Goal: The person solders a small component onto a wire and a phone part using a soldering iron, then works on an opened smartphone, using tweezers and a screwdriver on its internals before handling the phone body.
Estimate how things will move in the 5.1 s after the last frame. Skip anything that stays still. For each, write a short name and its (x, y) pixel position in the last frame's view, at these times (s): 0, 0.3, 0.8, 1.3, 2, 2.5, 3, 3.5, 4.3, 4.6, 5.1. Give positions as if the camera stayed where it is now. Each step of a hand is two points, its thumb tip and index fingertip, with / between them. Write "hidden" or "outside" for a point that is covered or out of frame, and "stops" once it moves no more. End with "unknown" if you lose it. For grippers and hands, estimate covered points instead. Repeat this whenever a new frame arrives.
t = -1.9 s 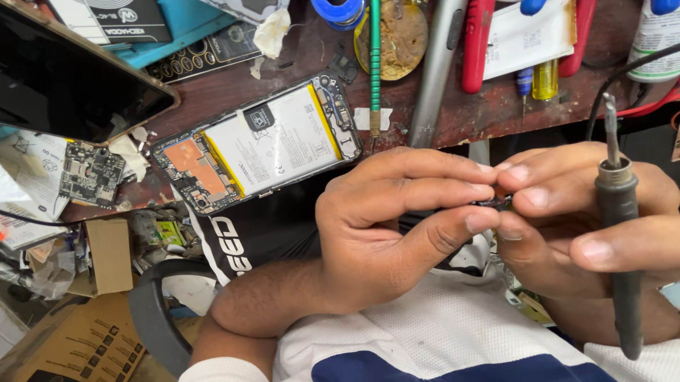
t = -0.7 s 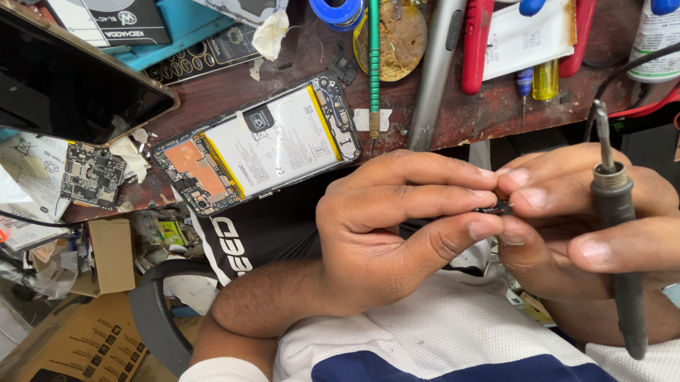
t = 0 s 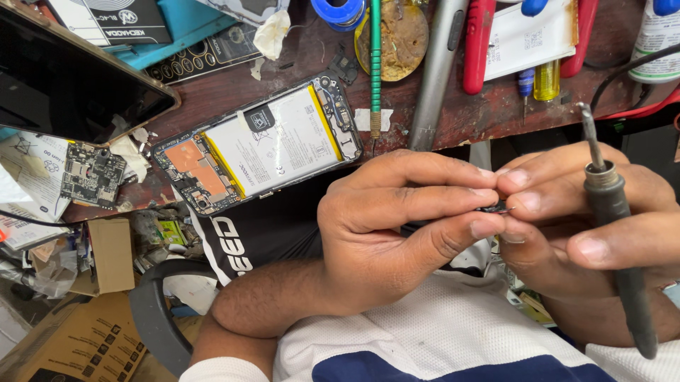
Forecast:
black-handled soldering iron: (614, 221) (611, 216) (617, 209) (608, 196) (600, 180) (572, 177) (552, 184) (541, 194) (612, 168) (616, 219) (614, 240)
small black component with thin wires: (493, 207) (493, 206) (494, 204) (493, 209) (492, 202) hidden hidden hidden (505, 160) (499, 177) (496, 194)
left hand: (485, 232)/(478, 207) (482, 231)/(479, 205) (483, 227)/(479, 207) (492, 233)/(486, 197) (496, 226)/(492, 184) (463, 220)/(485, 194) (437, 238)/(463, 217) (434, 234)/(440, 227) (384, 325)/(324, 301) (384, 330)/(338, 271) (418, 314)/(369, 274)
right hand: (497, 221)/(579, 225) (498, 222)/(576, 223) (507, 212)/(582, 208) (516, 204)/(577, 182) (516, 195)/(565, 167) (493, 207)/(526, 172) (479, 214)/(490, 175) (469, 224)/(473, 184) (519, 167)/(574, 134) (524, 195)/(602, 179) (521, 209)/(599, 211)

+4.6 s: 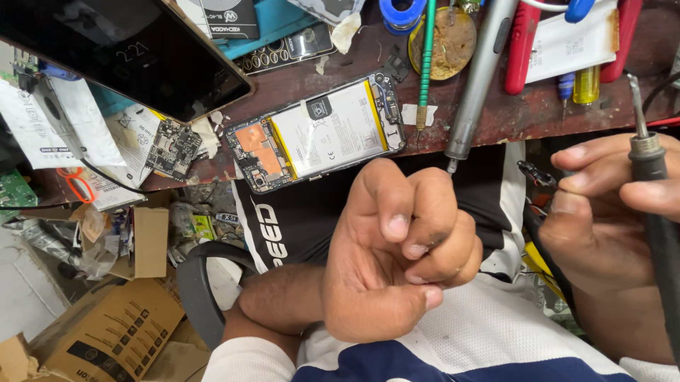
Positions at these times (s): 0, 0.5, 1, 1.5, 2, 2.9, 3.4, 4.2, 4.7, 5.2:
black-handled soldering iron: (657, 218) (653, 233) (613, 264) (581, 288) (594, 281) (586, 265) (620, 256) (631, 237) (647, 198) (643, 192)
small black component with thin wires: (537, 175) (534, 187) (513, 196) (512, 203) (510, 221) (515, 219) (518, 218) (526, 223) (530, 206) (530, 211)
left hand: (425, 294)/(390, 229) (459, 278)/(420, 232) (529, 229)/(514, 211) (498, 239)/(493, 224) (508, 243)/(490, 235) (513, 231)/(494, 226) (516, 234)/(502, 224) (513, 235)/(491, 232) (540, 233)/(520, 184) (528, 224)/(509, 207)
right hand: (562, 195)/(643, 175) (559, 204)/(638, 201) (509, 246)/(570, 234) (503, 268)/(527, 256) (508, 273)/(554, 252) (498, 258)/(545, 238) (510, 242)/(575, 227) (536, 236)/(609, 208) (571, 212)/(630, 170) (575, 212)/(627, 171)

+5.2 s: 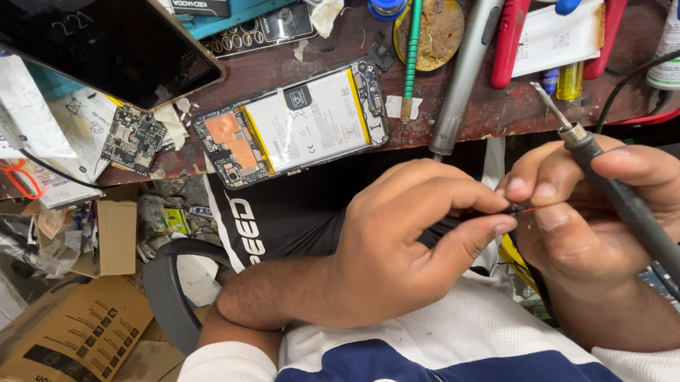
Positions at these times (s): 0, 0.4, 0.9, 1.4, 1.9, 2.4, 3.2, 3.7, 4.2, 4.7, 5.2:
black-handled soldering iron: (614, 191) (625, 194) (623, 203) (630, 195) (628, 205) (630, 291) (608, 310) (636, 212) (544, 193) (527, 189) (492, 188)
small black component with thin wires: (508, 209) (503, 212) (513, 221) (507, 213) (479, 219) (367, 366) (410, 351) (297, 210) (357, 138) hidden hidden
left hand: (507, 223)/(489, 206) (496, 231)/(486, 215) (504, 235)/(493, 218) (499, 238)/(496, 205) (464, 229)/(466, 219) (348, 351)/(363, 350) (394, 339)/(403, 333) (346, 207)/(333, 194) (357, 152)/(361, 135) (356, 140)/(355, 119) (349, 125)/(349, 103)
right hand: (549, 209)/(600, 170) (543, 213)/(612, 159) (522, 234)/(609, 162) (523, 215)/(612, 149) (523, 202)/(609, 158) (516, 254)/(642, 268) (491, 312)/(579, 271) (536, 187)/(598, 156) (501, 183)/(524, 143) (543, 212)/(507, 153) (454, 170)/(470, 148)

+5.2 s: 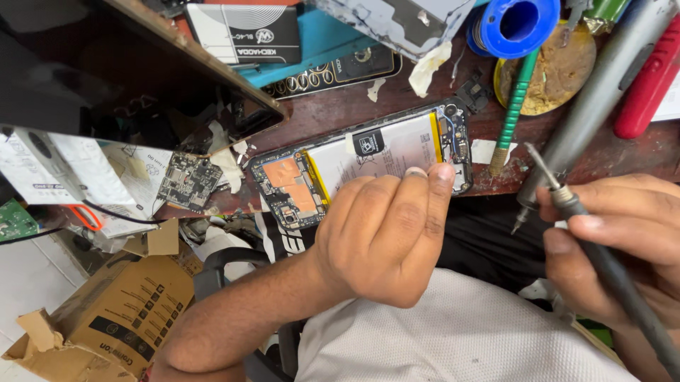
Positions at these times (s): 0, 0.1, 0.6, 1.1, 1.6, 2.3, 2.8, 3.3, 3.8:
black-handled soldering iron: (603, 260) (596, 261) (583, 267) (583, 266) (639, 271) (613, 291) (606, 310) (677, 293) outside
small black component with thin wires: hidden hidden hidden hidden (495, 236) (501, 268) (501, 270) (527, 273) (503, 273)
left hand: (432, 180)/(439, 163) (430, 182)/(437, 161) (441, 163)/(434, 162) (437, 171)/(430, 150) (526, 211)/(518, 217) (485, 259)/(495, 271) (477, 267)/(480, 276) (518, 288)/(522, 254) (450, 269)/(497, 255)
right hand: (547, 223)/(580, 210) (539, 224)/(571, 212) (529, 246)/(575, 238) (521, 247)/(571, 241) (540, 268)/(619, 264) (519, 280)/(593, 282) (529, 298)/(586, 297) (573, 286)/(659, 287) (592, 283)/outside

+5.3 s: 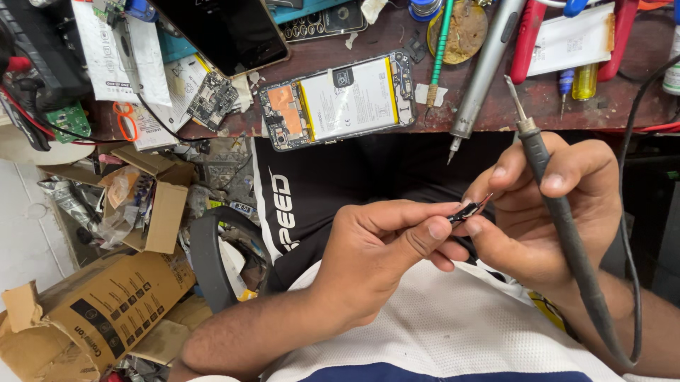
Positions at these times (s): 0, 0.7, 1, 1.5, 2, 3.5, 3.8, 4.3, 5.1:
black-handled soldering iron: (559, 212) (586, 217) (601, 221) (564, 203) (499, 183) (495, 142) (487, 147) stops
small black component with thin wires: (463, 214) (468, 201) (456, 199) (431, 147) (401, 126) (390, 96) (392, 94) stops
left hand: (439, 224)/(462, 206) (447, 228)/(462, 189) (441, 216)/(445, 196) (419, 162)/(418, 149) (395, 139)/(393, 135) (394, 98)/(383, 117) stops
right hand: (474, 225)/(544, 180) (490, 213)/(582, 179) (511, 201)/(591, 182) (493, 179)/(555, 163) (445, 169)/(489, 160) (457, 137)/(470, 100) (455, 139)/(463, 111) stops

